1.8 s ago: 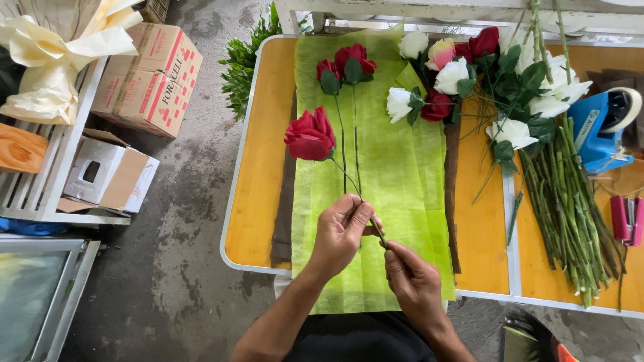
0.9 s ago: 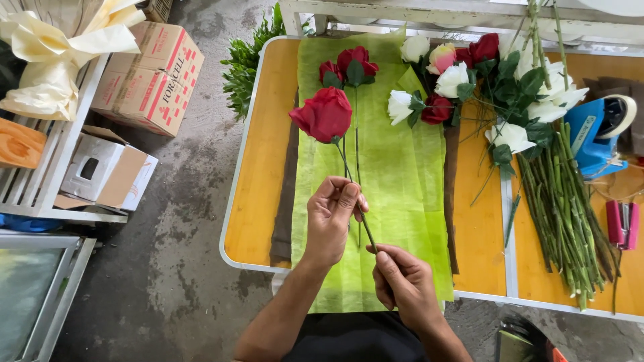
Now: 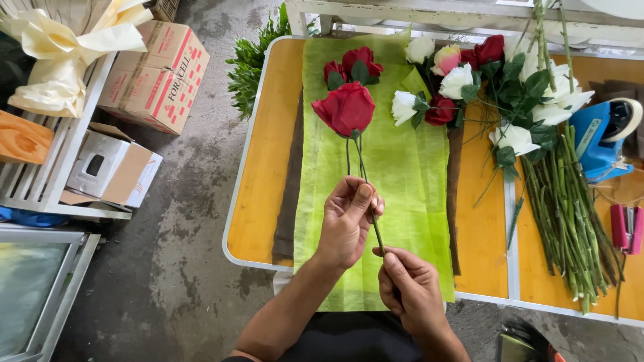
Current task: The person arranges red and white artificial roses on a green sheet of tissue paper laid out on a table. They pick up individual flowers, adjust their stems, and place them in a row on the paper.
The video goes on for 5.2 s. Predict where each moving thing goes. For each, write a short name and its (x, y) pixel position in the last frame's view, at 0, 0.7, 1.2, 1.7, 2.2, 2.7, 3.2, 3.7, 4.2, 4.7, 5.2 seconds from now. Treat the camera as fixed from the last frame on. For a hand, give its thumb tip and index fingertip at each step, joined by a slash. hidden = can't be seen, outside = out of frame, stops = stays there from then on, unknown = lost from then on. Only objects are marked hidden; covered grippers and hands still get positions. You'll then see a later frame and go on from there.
red artificial rose with long stem: (346, 112) (349, 111) (372, 113) (381, 49) (388, 73) stops
left hand: (367, 189)/(365, 192) (370, 188)/(368, 193) (362, 180)/(370, 176) (337, 181)/(336, 174) (340, 183)/(338, 175) (340, 184)/(336, 172) (344, 186)/(339, 173) (344, 187)/(340, 176) (341, 186)/(341, 176) (342, 187)/(342, 178) (342, 188)/(343, 181)
right hand: (388, 258)/(373, 251) (389, 253)/(372, 247) (360, 228)/(358, 216) (381, 142)/(382, 136) (369, 152)/(373, 143) (385, 168)/(386, 158) (568, 211)/(574, 208) (568, 225)/(569, 222) (582, 225)/(573, 221) (561, 225)/(568, 218) (564, 227)/(569, 228)

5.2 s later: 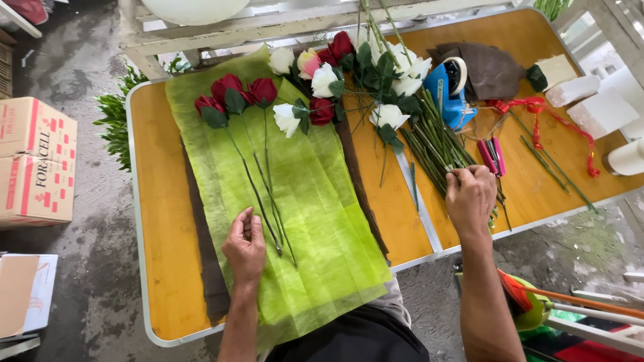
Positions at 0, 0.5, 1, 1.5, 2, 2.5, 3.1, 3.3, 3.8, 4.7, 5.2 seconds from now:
red artificial rose with loose petal: (321, 111) (321, 111) (321, 111) (321, 111) (318, 107) (324, 60) (213, 153) (164, 189) (139, 227) (140, 228) (156, 216)
green cut stem: (458, 171) (457, 151) (402, 167) (404, 166) (402, 164) (411, 169) (368, 208) (339, 227) (318, 243) (314, 252) (311, 253)
left hand: (254, 219)/(252, 212) (254, 219)/(252, 211) (348, 151)/(354, 149) (340, 109)/(353, 110) (343, 100)/(356, 105) (355, 88)/(356, 84) (301, 180)/(305, 172) (259, 205)/(264, 199) (237, 229)/(242, 221) (232, 228)/(237, 219) (238, 228)/(238, 218)
right hand: (450, 177)/(453, 176) (462, 183)/(460, 177) (409, 193)/(409, 179) (413, 194)/(409, 183) (409, 194)/(405, 184) (414, 197)/(413, 186) (381, 230)/(382, 222) (348, 245)/(350, 236) (327, 256)/(329, 249) (321, 267)/(320, 254) (319, 270)/(317, 256)

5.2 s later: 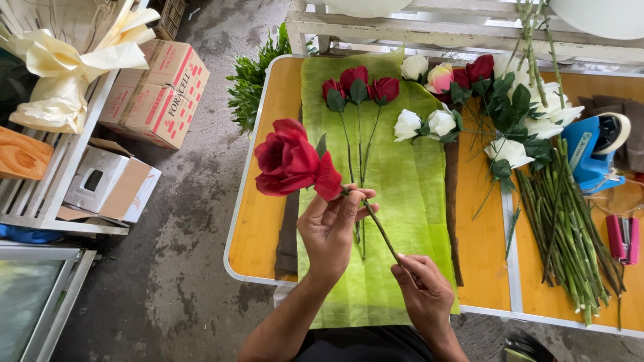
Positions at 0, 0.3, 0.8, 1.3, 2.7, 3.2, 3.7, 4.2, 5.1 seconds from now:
red artificial rose with loose petal: (295, 163) (283, 157) (318, 140) (361, 105) (397, 108) (392, 110) (388, 101) (372, 108) (392, 114)
green cut stem: (392, 251) (391, 252) (396, 250) (401, 247) (403, 239) (402, 239) (400, 229) (399, 232) (408, 241)
left hand: (357, 198)/(359, 190) (352, 195)/(355, 189) (364, 192)/(364, 187) (378, 175)/(379, 178) (399, 169)/(399, 168) (395, 174)/(393, 173) (387, 164)/(388, 150) (383, 154)/(385, 162) (399, 168)/(399, 177)
right hand: (395, 270)/(398, 256) (395, 273)/(398, 257) (398, 272)/(402, 257) (404, 270)/(406, 253) (406, 251)/(403, 232) (406, 251)/(402, 234) (403, 243)/(400, 221) (399, 244)/(399, 226) (408, 256)/(407, 240)

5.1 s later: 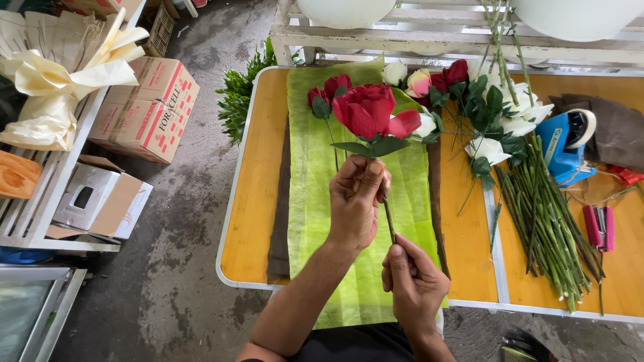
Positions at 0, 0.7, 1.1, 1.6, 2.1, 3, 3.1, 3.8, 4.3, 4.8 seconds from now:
red artificial rose with loose petal: (370, 117) (375, 107) (362, 115) (351, 119) (305, 108) (351, 90) stops
green cut stem: (392, 237) (386, 229) (385, 234) (367, 250) (355, 195) (360, 187) (362, 193) stops
left hand: (379, 166)/(380, 176) (372, 166)/(380, 160) (370, 172)/(369, 168) (352, 168)/(354, 163) (312, 182)/(321, 179) (323, 192)/(325, 185) (324, 192)/(326, 186) (330, 194)/(328, 184) stops
right hand: (394, 252)/(392, 237) (389, 240)/(385, 227) (388, 245)/(385, 231) (361, 229)/(357, 213) (357, 193)/(351, 190) (353, 165)/(355, 161) (355, 165)/(354, 162) (546, 207)/(550, 199) (555, 210)/(553, 204) (512, 205)/(513, 203)

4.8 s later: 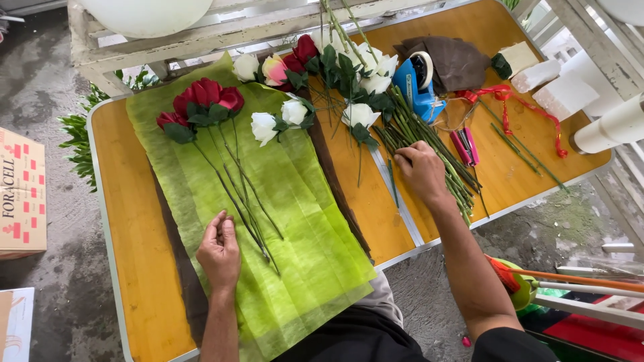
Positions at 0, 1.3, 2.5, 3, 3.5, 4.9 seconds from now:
red artificial rose with leaves: (305, 48) (305, 48) (302, 49) (316, 29) (300, 62) outside
green cut stem: (411, 161) (425, 143) (388, 171) (387, 178) (389, 180) (295, 246)
left hand: (226, 222)/(224, 213) (228, 222)/(227, 215) (329, 92)/(328, 106) (333, 99)/(330, 98) (337, 105)/(336, 104) (198, 276)/(212, 268)
right hand: (396, 158)/(396, 156) (421, 147)/(422, 147) (389, 198)/(390, 181) (386, 199)/(389, 184) (389, 200)/(391, 183) (305, 263)/(298, 250)

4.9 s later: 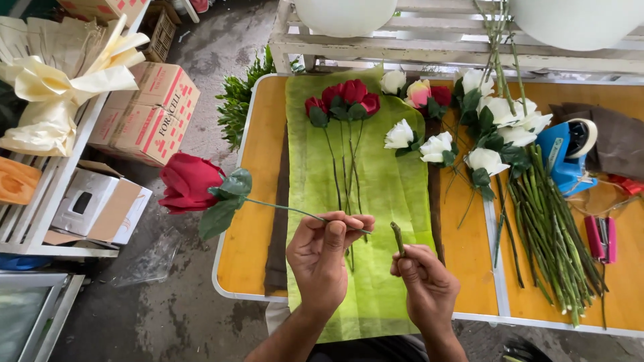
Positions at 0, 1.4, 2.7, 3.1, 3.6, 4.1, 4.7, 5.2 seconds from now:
red artificial rose with leaves: (195, 186) (218, 166) (324, 102) (311, 107) (332, 110) (317, 110) (331, 121) (339, 125)
green cut stem: (399, 243) (392, 254) (373, 257) (378, 256) (378, 255) stops
left hand: (337, 224)/(346, 225) (351, 228)/(357, 224) (351, 186)/(352, 191) (355, 189)/(358, 195) (362, 196)/(362, 202) (344, 171)/(346, 172) (355, 179)/(356, 184) (359, 181)/(360, 187)
right hand: (403, 262)/(400, 248) (401, 269)/(400, 257) (379, 271)/(373, 256) (385, 270)/(379, 256) (384, 268)/(379, 255) (380, 261)/(374, 248) (382, 260)/(377, 246) (383, 257)/(378, 245)

